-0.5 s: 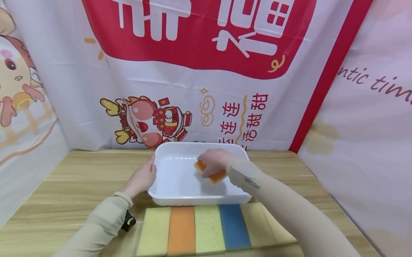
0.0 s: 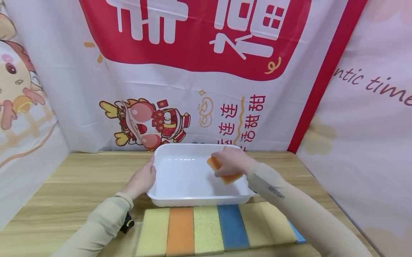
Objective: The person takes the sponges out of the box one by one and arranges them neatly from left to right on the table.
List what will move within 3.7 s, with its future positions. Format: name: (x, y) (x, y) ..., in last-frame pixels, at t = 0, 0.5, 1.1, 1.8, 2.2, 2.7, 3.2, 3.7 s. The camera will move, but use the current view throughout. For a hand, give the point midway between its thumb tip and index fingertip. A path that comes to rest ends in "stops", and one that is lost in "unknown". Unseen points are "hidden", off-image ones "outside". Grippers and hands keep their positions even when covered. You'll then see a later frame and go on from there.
orange sponge: (225, 170) (243, 173) (283, 185) (307, 201) (314, 206) (317, 213) stops
right hand: (209, 166) (232, 167) (270, 177) (295, 193) (300, 198) (302, 206) stops

